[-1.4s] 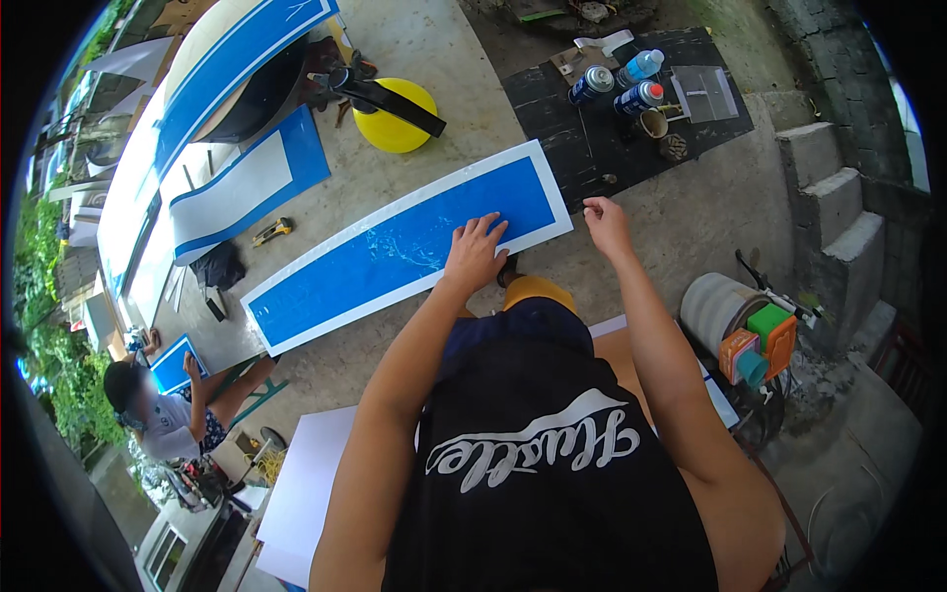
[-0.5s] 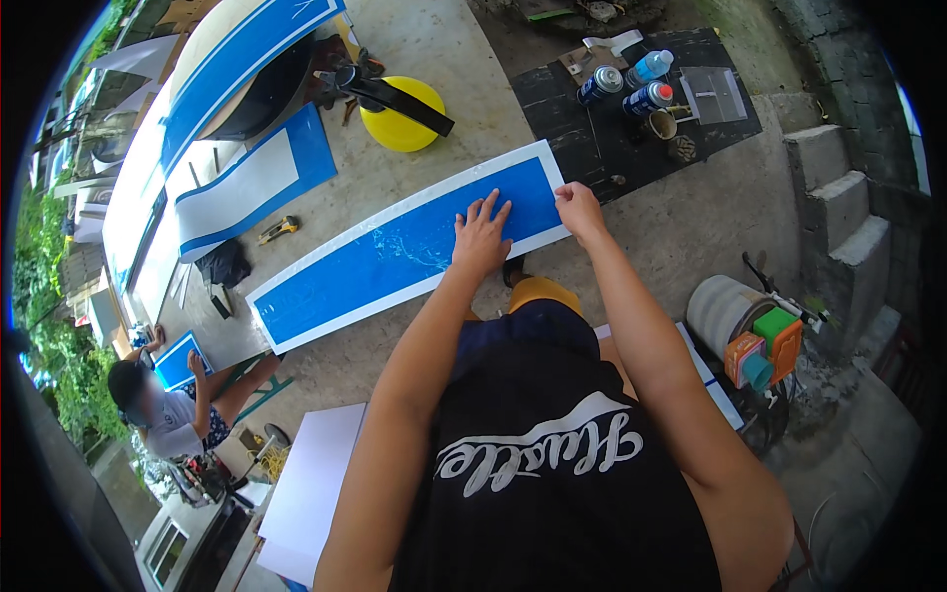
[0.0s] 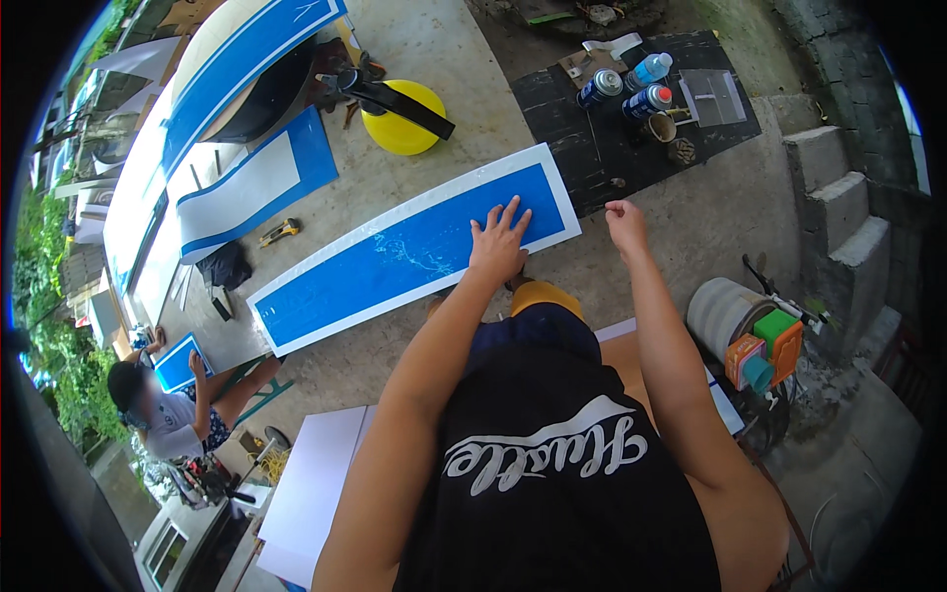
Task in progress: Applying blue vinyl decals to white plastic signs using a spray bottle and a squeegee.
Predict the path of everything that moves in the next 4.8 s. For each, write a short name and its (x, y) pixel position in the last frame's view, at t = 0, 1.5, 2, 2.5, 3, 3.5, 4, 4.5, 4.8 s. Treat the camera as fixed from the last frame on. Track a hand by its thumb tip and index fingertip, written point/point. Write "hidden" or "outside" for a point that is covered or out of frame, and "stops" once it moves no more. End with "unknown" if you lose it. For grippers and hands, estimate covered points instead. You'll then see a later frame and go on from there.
left hand: (520, 252)/(527, 211) (509, 256)/(514, 210) (510, 256)/(514, 211) (504, 255)/(497, 217) (500, 252)/(489, 217) (376, 289)/(352, 272) (325, 320)/(303, 309) (326, 327)/(303, 317) (314, 325)/(292, 318)
right hand: (608, 211)/(608, 204) (588, 211)/(590, 200) (574, 212)/(582, 201) (567, 213)/(577, 202) (571, 213)/(581, 200) (594, 203)/(604, 190) (580, 205)/(593, 191) (542, 208)/(554, 191) (535, 208)/(546, 191)

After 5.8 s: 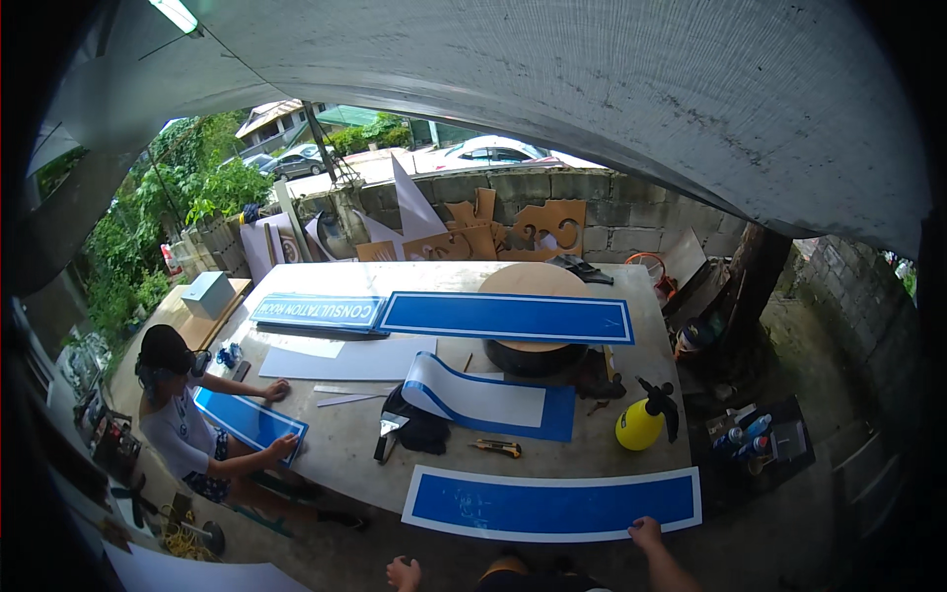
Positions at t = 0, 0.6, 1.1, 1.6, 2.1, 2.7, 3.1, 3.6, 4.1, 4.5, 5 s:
left hand: (416, 562)/(402, 558) (368, 526)/(360, 524) (372, 499)/(368, 497) (376, 502)/(373, 500) (383, 500)/(381, 498) (403, 513)/(402, 512) (407, 525)/(405, 524) (403, 527)/(401, 526) (402, 522)/(399, 520) (401, 513)/(398, 511) (404, 510)/(401, 508)
right hand: (626, 530)/(635, 524) (583, 541)/(592, 536) (554, 548)/(563, 546) (557, 555)/(564, 553) (562, 567)/(566, 567) (586, 572)/(587, 573) (596, 573)/(596, 574) (591, 565)/(592, 566) (583, 570)/(584, 571) (580, 575)/(580, 576) (584, 578)/(583, 579)

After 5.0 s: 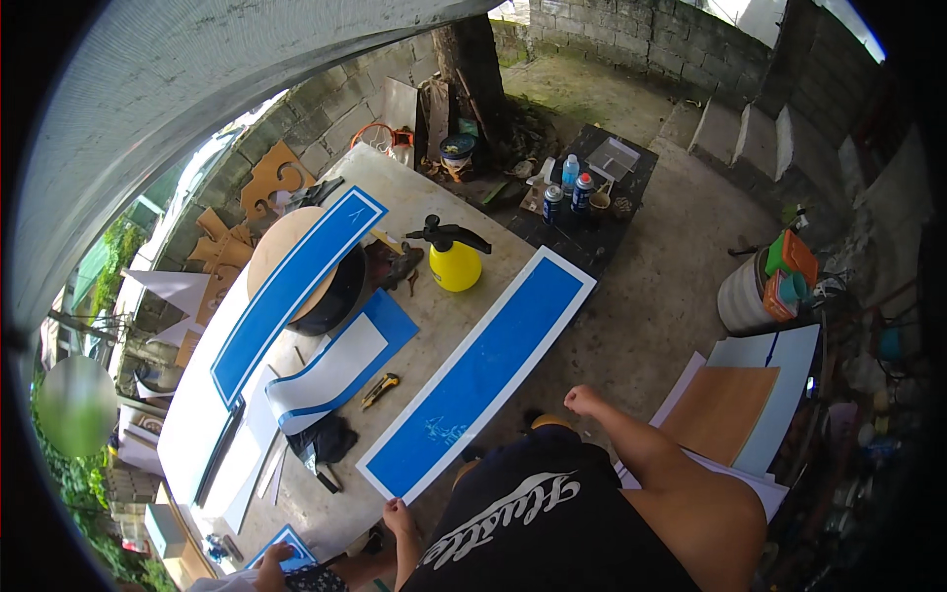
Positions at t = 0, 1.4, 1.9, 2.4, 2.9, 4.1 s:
squeegee with black handle and metal head: (315, 468) (315, 468) (324, 464) (317, 464) (335, 437) (404, 416)
left hand: (399, 499)/(397, 500) (381, 505)/(378, 506) (360, 475)/(348, 476) (349, 475)/(347, 480) (374, 456)/(372, 454) (404, 473)/(394, 463)
right hand: (565, 400)/(566, 402) (556, 382)/(557, 380) (550, 410)/(552, 406) (520, 412)/(524, 409) (388, 442)/(392, 432) (452, 421)/(446, 401)

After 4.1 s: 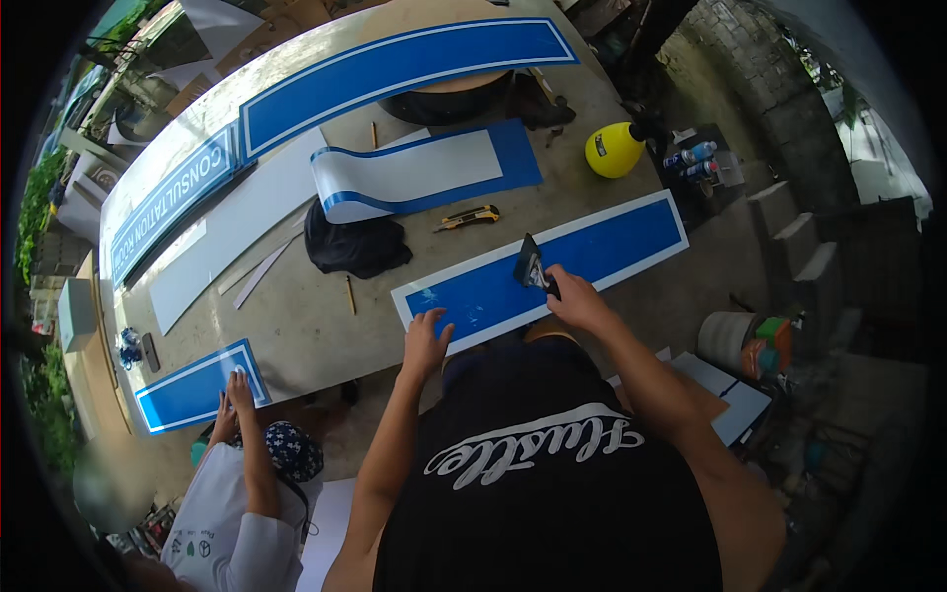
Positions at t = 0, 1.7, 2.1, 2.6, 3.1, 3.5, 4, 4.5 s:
squeegee with black handle and metal head: (536, 272) (688, 266) (671, 264) (657, 260) (563, 273) (544, 271) (638, 240) (652, 239)
left hand: (451, 328)/(443, 312) (584, 296)/(578, 275) (567, 300)/(563, 279) (483, 330)/(475, 313) (516, 331)/(510, 308) (534, 324)/(523, 302) (525, 319)/(511, 303) (532, 330)/(516, 318)
right hand: (551, 299)/(553, 276) (694, 286)/(695, 271) (683, 282)/(682, 265) (671, 279)/(670, 263) (582, 285)/(575, 270) (558, 272)/(557, 269) (651, 244)/(642, 233) (663, 245)/(654, 234)

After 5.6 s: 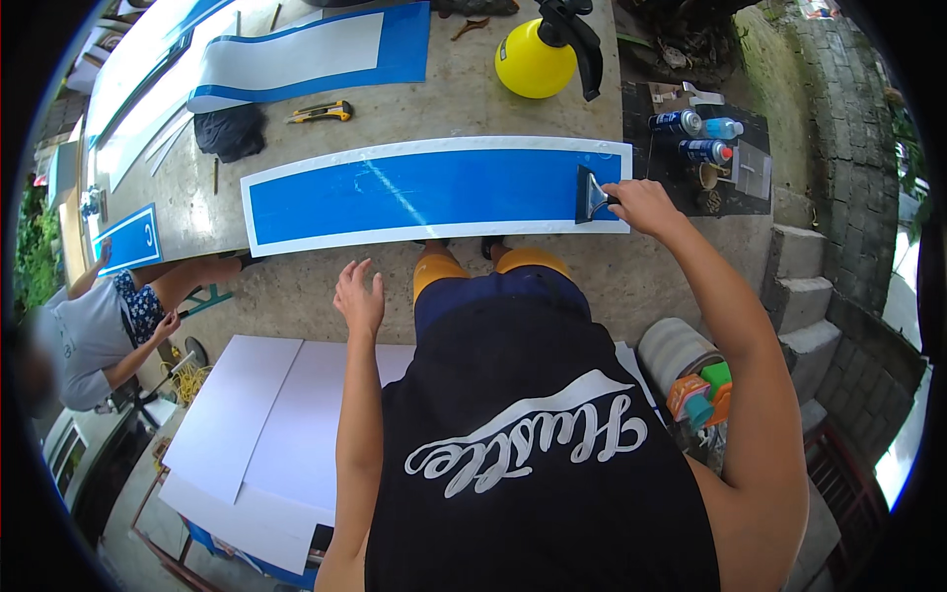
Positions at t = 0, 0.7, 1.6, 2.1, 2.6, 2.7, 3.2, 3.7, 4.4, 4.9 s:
squeegee with black handle and metal head: (593, 195) (586, 179) (621, 205) (592, 169) (663, 192) (634, 187) (529, 185) (399, 189) (394, 173) (356, 182)
left hand: (378, 278)/(368, 262) (385, 300)/(375, 288) unknown
right hand: (614, 209)/(608, 190) (606, 190)/(598, 172) (642, 219)/(635, 201) (616, 183)/(608, 162) (680, 207)/(676, 188) (657, 203)/(653, 182) (554, 198)/(546, 177) (420, 196)/(413, 175) (413, 183)/(407, 161) (375, 187)/(371, 168)

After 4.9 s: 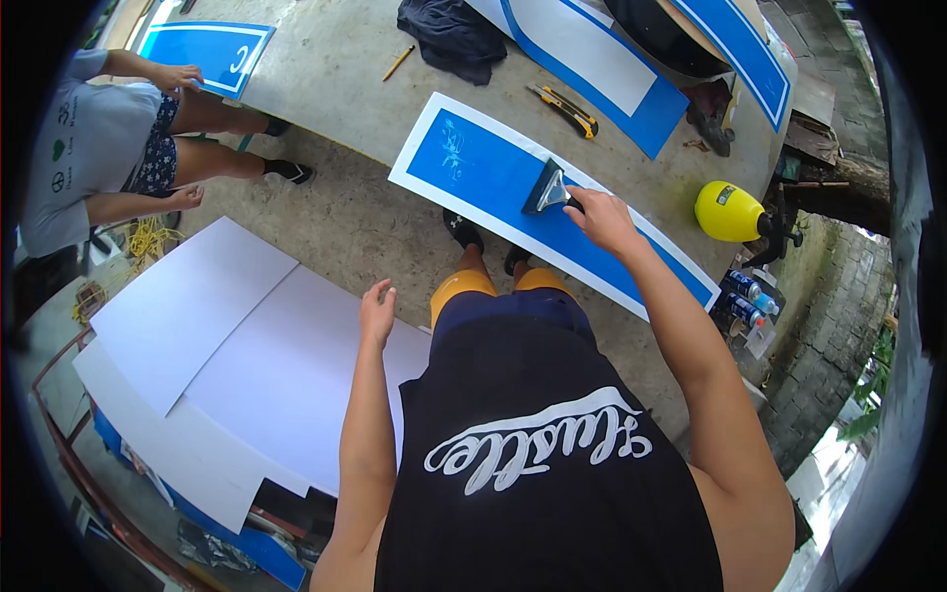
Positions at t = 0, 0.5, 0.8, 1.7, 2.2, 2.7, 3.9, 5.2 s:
squeegee with black handle and metal head: (552, 191) (504, 170) (533, 194) (545, 170) (482, 144) (486, 123) (442, 155) (354, 226)
left hand: (392, 291)/(389, 282) (398, 311)/(395, 305) (392, 300)/(390, 292) (395, 313)/(392, 307) (390, 303)/(389, 297) (396, 309)/(394, 303) unknown
right hand: (570, 211)/(572, 191) (522, 187)/(525, 168) (548, 215)/(550, 193) (557, 188)/(561, 167) (503, 157)/(505, 137) (509, 134)/(503, 114) (460, 170)/(468, 150) (379, 227)/(368, 211)

